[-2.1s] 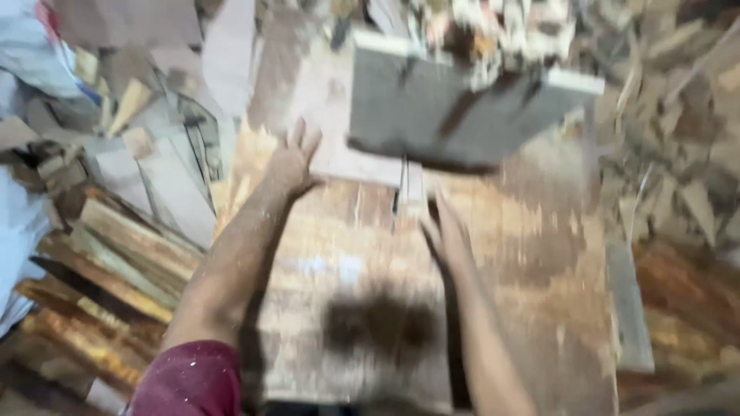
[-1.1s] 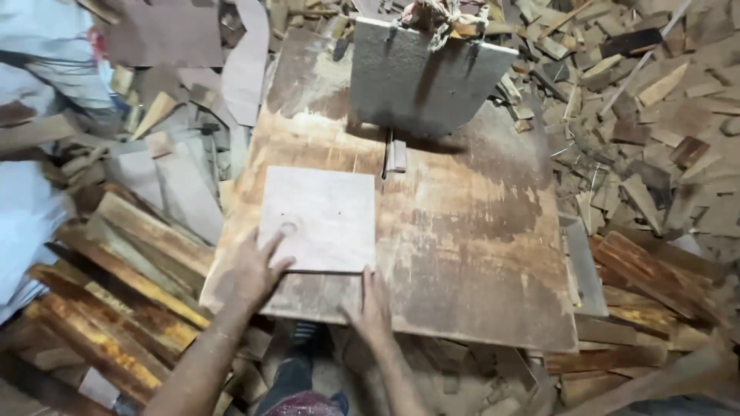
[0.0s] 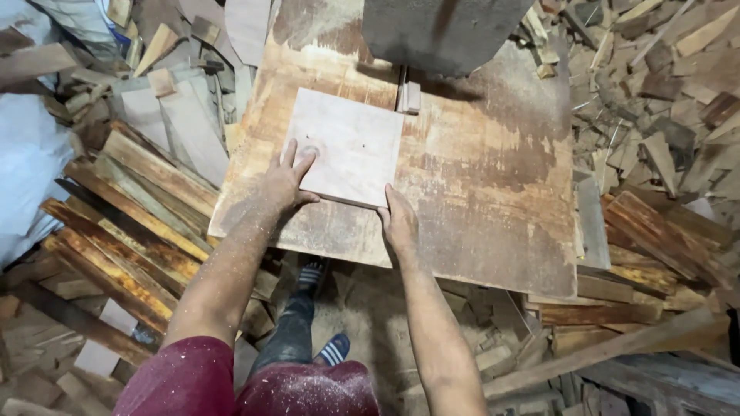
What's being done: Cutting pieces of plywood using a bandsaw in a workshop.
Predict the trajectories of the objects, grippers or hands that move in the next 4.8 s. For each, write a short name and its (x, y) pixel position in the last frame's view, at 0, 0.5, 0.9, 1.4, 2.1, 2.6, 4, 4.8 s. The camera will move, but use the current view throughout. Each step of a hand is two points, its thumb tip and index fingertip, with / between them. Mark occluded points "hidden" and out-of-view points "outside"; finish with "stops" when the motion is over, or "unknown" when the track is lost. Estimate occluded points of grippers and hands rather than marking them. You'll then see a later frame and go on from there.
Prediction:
square plywood stack with a knot mark: (345, 147) (346, 135) (346, 127) (349, 117) (352, 101) (354, 98) (355, 59) (355, 46)
left hand: (318, 202)/(312, 151) (317, 194)/(314, 143) (318, 186)/(314, 136) (321, 179)/(317, 127) (324, 164)/(319, 113) (326, 160)/(319, 109) (333, 123)/(325, 71) (337, 112)/(326, 61)
right hand: (378, 209)/(389, 184) (379, 199)/(390, 175) (379, 192)/(389, 169) (380, 182)/(391, 159) (382, 168)/(393, 145) (332, 155)/(345, 125) (337, 117)/(352, 87) (344, 106)/(358, 74)

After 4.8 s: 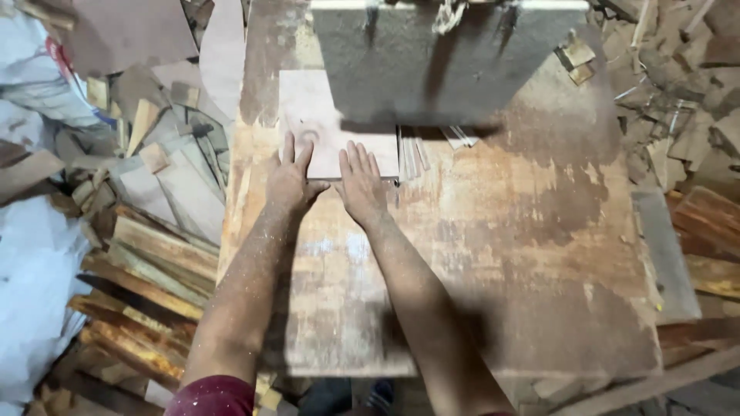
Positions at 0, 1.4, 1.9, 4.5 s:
square plywood stack with a knot mark: (332, 129) outside hidden hidden
left hand: (328, 189)/(309, 141) outside outside unknown
right hand: (334, 183)/(344, 148) outside outside outside

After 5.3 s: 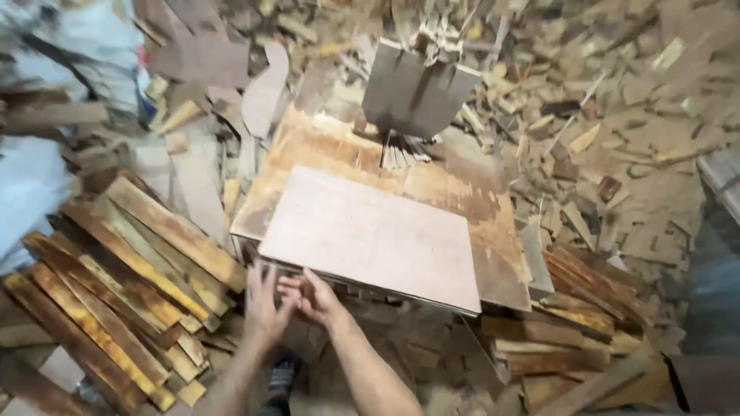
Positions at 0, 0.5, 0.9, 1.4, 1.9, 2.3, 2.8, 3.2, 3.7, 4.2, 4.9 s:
pale plywood panel with pencil lines: (372, 237) (376, 219) (375, 194) (372, 181) (374, 175) (376, 168) (377, 161) (376, 157) (375, 145) (374, 139) (372, 134)
left hand: (294, 296)/(270, 266) (297, 261)/(291, 220) (304, 237)/(299, 198) (306, 229)/(299, 189) (309, 222)/(302, 181) (310, 210)/(305, 172) (315, 204)/(309, 167) (316, 199)/(309, 162) (316, 185)/(311, 149) (318, 178)/(312, 142) (320, 167)/(313, 132)
right hand: (308, 268)/(290, 275) (437, 301)/(458, 265) (437, 270)/(455, 238) (434, 255)/(452, 223) (435, 249)/(452, 216) (434, 242)/(451, 211) (436, 235)/(453, 203) (435, 228)/(451, 197) (434, 217)/(449, 187) (434, 208)/(449, 179) (434, 200)/(449, 172)

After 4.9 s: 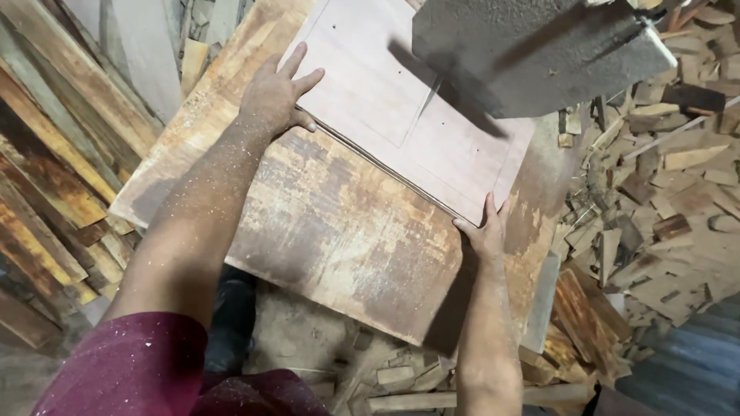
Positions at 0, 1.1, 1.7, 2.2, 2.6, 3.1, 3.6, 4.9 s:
pale plywood panel with pencil lines: (414, 104) (419, 93) (393, 28) (419, 53) (343, 117) (316, 203) (332, 172) (357, 126)
square plywood stack with pencil outline: hidden hidden (504, 172) (514, 221) stops
left hand: (314, 136)/(323, 71) (335, 108)/(345, 42) (350, 91)/(355, 35) outside (346, 25)/outside (252, 261)/(253, 203) (264, 230)/(280, 171) (290, 180)/(309, 121)
right hand: (455, 225)/(493, 195) (471, 199)/(510, 170) (513, 211)/(544, 192) unknown

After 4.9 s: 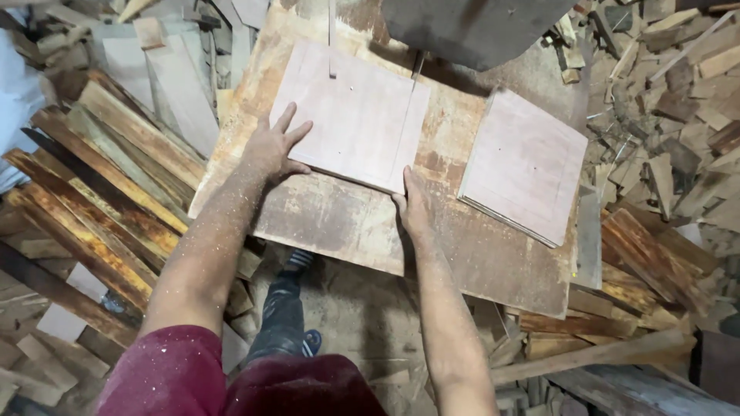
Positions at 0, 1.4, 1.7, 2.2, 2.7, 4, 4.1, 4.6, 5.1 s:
pale plywood panel with pencil lines: (349, 117) (355, 110) (355, 98) (353, 72) (348, 54) (342, 117) (334, 162) (335, 202) (341, 161)
left hand: (307, 176)/(309, 123) (315, 172)/(315, 120) (315, 163)/(314, 108) (317, 140)/(316, 82) (317, 112)/(318, 53) (320, 57)/(314, 30) (295, 117)/(287, 92) (298, 263)/(299, 206) (309, 228)/(307, 168)
right hand: (393, 195)/(407, 167) (400, 187)/(415, 161) (400, 177)/(415, 150) (402, 153)/(417, 125) (404, 129)/(420, 99) (377, 296)/(404, 264) (363, 304)/(391, 267) (363, 272)/(382, 246) (375, 235)/(390, 208)

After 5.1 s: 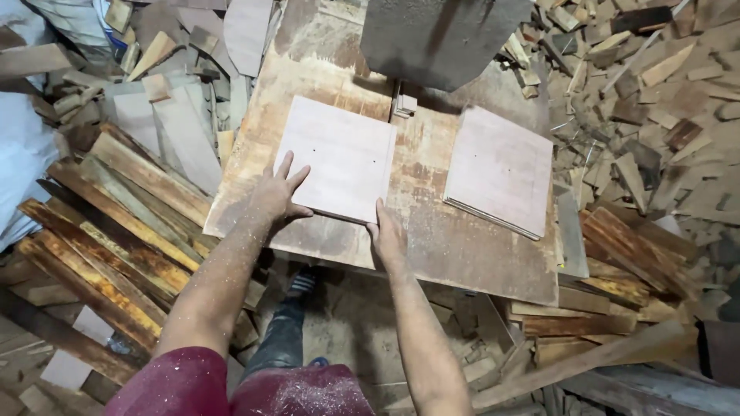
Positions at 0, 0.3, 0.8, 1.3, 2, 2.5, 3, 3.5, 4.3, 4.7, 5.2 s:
pale plywood panel with pencil lines: (335, 159) (336, 159) (338, 149) (341, 141) (344, 125) (343, 122) (344, 128) (344, 113) (346, 100) (348, 86) (350, 72)
left hand: (310, 218)/(307, 167) (311, 215)/(309, 165) (312, 208)/(311, 158) (318, 199)/(315, 149) (321, 182)/(318, 133) (322, 178)/(318, 130) (323, 186)/(318, 138) (322, 170)/(318, 122) (325, 157)/(319, 107) (328, 143)/(322, 93) (333, 128)/(326, 78)
right hand: (369, 225)/(380, 199) (370, 222)/(381, 197) (370, 216)/(382, 191) (372, 207)/(384, 181) (374, 186)/(386, 164) (376, 183)/(387, 159) (377, 190)/(387, 167) (349, 177)/(362, 149) (336, 151)/(349, 122) (340, 140)/(351, 109) (345, 123)/(356, 93)

